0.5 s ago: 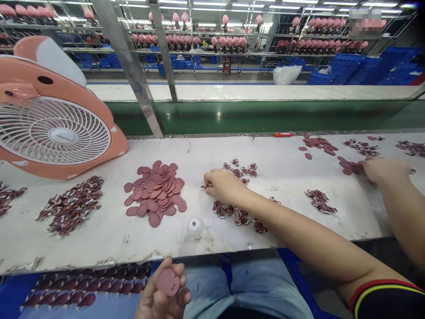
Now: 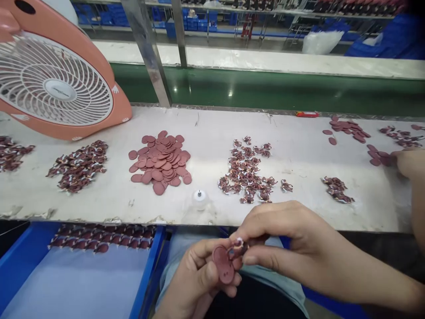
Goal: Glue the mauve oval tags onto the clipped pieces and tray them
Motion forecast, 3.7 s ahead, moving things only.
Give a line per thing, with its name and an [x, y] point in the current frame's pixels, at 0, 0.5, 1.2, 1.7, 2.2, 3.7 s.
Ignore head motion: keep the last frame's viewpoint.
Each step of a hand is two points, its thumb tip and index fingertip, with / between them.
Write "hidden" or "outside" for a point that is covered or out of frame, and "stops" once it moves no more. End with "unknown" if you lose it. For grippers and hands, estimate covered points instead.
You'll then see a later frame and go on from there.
mauve oval tag: [223, 264] [224, 268] [223, 265] [220, 264] [224, 284] [218, 264]
small brown and white clipped piece: [236, 247] [232, 264] [229, 267] [225, 268] [237, 315] [222, 267]
left hand: [219, 263]/[230, 247] [218, 266]/[235, 257] [218, 259]/[231, 254] [217, 258]/[227, 259] [223, 299]/[232, 269] [212, 253]/[235, 257]
right hand: [245, 256]/[233, 251] [238, 271]/[230, 279] [238, 271]/[224, 279] [234, 272]/[235, 290] [245, 315]/[228, 306] [231, 275]/[217, 262]

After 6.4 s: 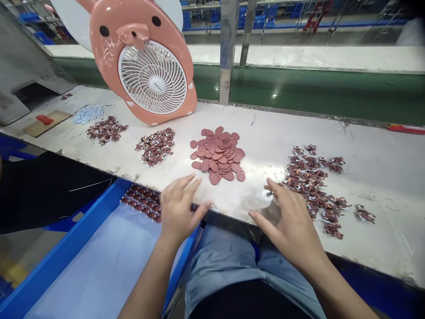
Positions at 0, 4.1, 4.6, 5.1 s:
translucent glue bottle: [264, 201] hidden [394, 304] [270, 206]
mauve oval tag: hidden [269, 251] [268, 250] [232, 230]
left hand: [202, 202]/[196, 183] [267, 253]/[271, 238] [265, 252]/[269, 237] [232, 226]/[230, 215]

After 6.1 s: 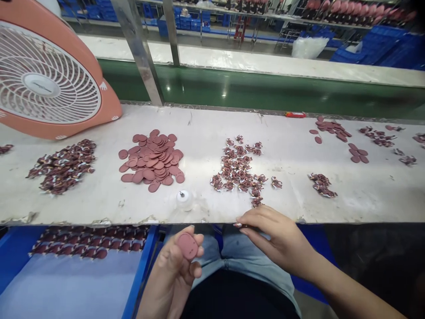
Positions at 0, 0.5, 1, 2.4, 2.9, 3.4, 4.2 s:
mauve oval tag: [187, 245] [214, 265] [213, 267] [209, 271] [209, 286] [210, 271] [208, 257]
small brown and white clipped piece: [240, 226] [231, 253] [222, 263] [218, 289] [216, 304] [218, 293] [212, 264]
left hand: [180, 242]/[189, 229] [203, 255]/[221, 253] [204, 256]/[219, 271] [204, 267]/[218, 268] [224, 292]/[214, 275] [207, 276]/[218, 260] [204, 248]/[215, 254]
right hand: [246, 231]/[237, 226] [235, 263]/[233, 254] [227, 269]/[221, 264] [227, 295]/[211, 296] unknown

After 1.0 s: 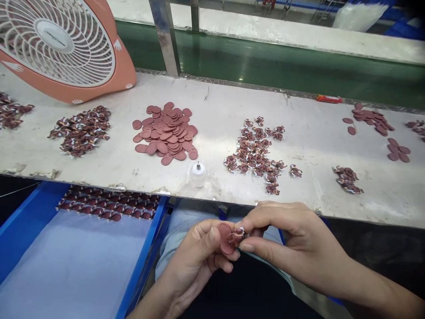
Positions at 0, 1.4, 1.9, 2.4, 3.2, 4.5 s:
mauve oval tag: [226, 238] [222, 242] [224, 255] [224, 241] [220, 229] [211, 230]
small brown and white clipped piece: [236, 236] [232, 259] [232, 271] [233, 262] [224, 236] [212, 224]
left hand: [218, 227]/[231, 244] [219, 237]/[230, 240] [242, 262]/[230, 245] [222, 245]/[231, 233] [217, 220]/[227, 228] [205, 218]/[212, 232]
right hand: [241, 243]/[236, 237] [242, 266]/[226, 263] unknown

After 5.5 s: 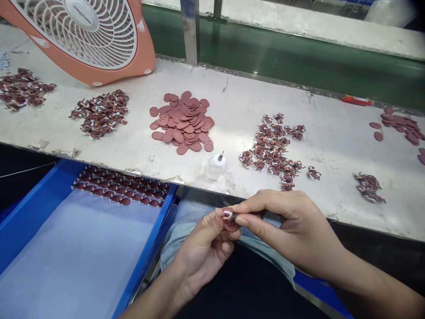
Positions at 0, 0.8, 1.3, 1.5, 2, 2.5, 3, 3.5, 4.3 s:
mauve oval tag: [230, 221] [229, 220] [228, 221] [228, 221] [220, 223] [233, 244] [230, 210] [146, 214] [127, 208]
small brown and white clipped piece: [230, 217] [228, 217] [227, 218] [228, 218] [223, 221] [239, 246] [223, 228] [135, 224] [121, 213]
left hand: [224, 212]/[228, 219] [224, 212]/[227, 217] [222, 211]/[227, 219] [223, 211]/[228, 217] [213, 211]/[226, 214] [227, 232]/[243, 251] [237, 246]/[221, 238] [140, 220]/[141, 221] [130, 207]/[126, 207]
right hand: [239, 217]/[230, 215] [239, 218]/[230, 217] [237, 221]/[228, 218] [238, 220]/[228, 217] [260, 218]/[249, 204] [259, 275]/[248, 267] [239, 236]/[236, 234] [224, 257]/[219, 258] [235, 235]/[229, 238]

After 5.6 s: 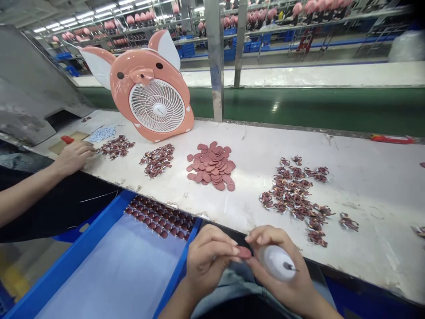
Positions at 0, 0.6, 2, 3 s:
translucent glue bottle: [276, 262] [290, 260] [353, 296] [353, 299]
mauve oval tag: [242, 253] [242, 238] [254, 257] [253, 259]
left hand: [237, 257]/[238, 253] [240, 236]/[242, 232] [249, 259]/[256, 246] [248, 264]/[254, 248]
right hand: [250, 257]/[259, 246] [282, 270]/[281, 238] [353, 312]/[327, 264] outside/[329, 271]

